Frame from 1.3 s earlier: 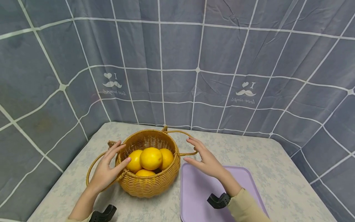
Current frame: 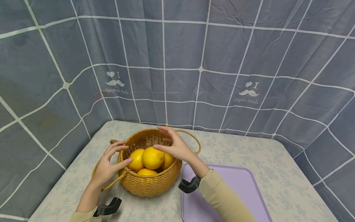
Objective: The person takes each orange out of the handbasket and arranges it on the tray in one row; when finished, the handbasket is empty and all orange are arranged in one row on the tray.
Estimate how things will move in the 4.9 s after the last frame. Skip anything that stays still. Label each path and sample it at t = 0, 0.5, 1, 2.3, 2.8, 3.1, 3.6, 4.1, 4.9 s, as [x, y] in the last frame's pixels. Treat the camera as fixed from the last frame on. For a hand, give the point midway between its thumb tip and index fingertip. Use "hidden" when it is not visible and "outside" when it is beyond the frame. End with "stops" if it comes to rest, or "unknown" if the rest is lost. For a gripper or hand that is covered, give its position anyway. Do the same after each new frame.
orange: [153, 158] [153, 158] [153, 158] [151, 158] [152, 146] [157, 141] [169, 141] [181, 146] [196, 158]
right hand: [154, 137] [149, 142] [145, 151] [145, 158] [145, 144] [152, 138] [166, 137] [178, 143] [194, 154]

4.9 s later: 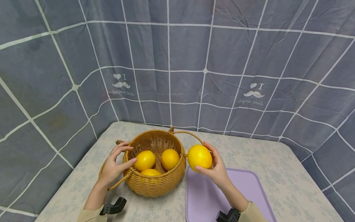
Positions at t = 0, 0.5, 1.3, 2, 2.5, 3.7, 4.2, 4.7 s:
orange: [200, 158] [202, 167] [203, 174] [201, 178] [198, 182] stops
right hand: [198, 155] [199, 164] [198, 170] [196, 176] [193, 181] [191, 179] stops

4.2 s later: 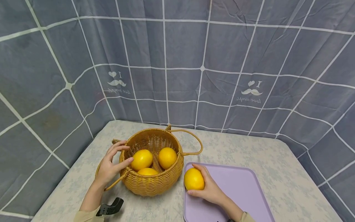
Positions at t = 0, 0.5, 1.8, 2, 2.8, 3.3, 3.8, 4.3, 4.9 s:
right hand: [188, 178] [189, 176] [195, 155] [191, 150] [167, 130] [150, 122] [139, 126] [134, 139] [139, 150]

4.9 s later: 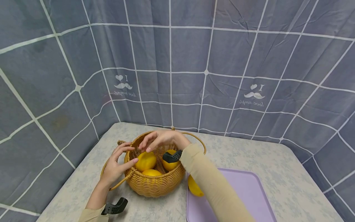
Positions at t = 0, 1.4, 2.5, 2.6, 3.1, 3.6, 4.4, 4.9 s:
right hand: [145, 149] [140, 156] [144, 161] stops

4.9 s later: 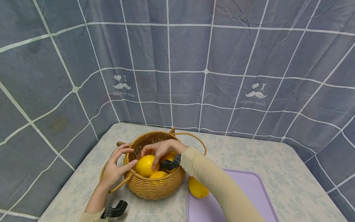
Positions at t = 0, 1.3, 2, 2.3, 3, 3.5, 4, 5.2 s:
orange: [147, 166] [152, 163] [154, 159] [156, 157] [166, 151] [176, 149] [193, 153] [218, 169]
right hand: [145, 163] [146, 164] [150, 160] [151, 158] [161, 150] [172, 145] [189, 149] [215, 163]

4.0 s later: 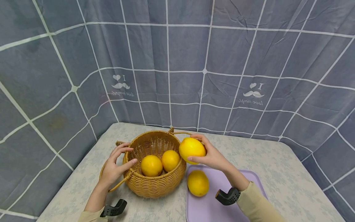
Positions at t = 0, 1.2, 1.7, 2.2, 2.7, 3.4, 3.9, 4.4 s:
orange: [192, 151] [217, 167] [219, 177] [220, 181] [219, 182] [218, 185] stops
right hand: [188, 148] [214, 161] [216, 171] [216, 173] [214, 175] [212, 178] stops

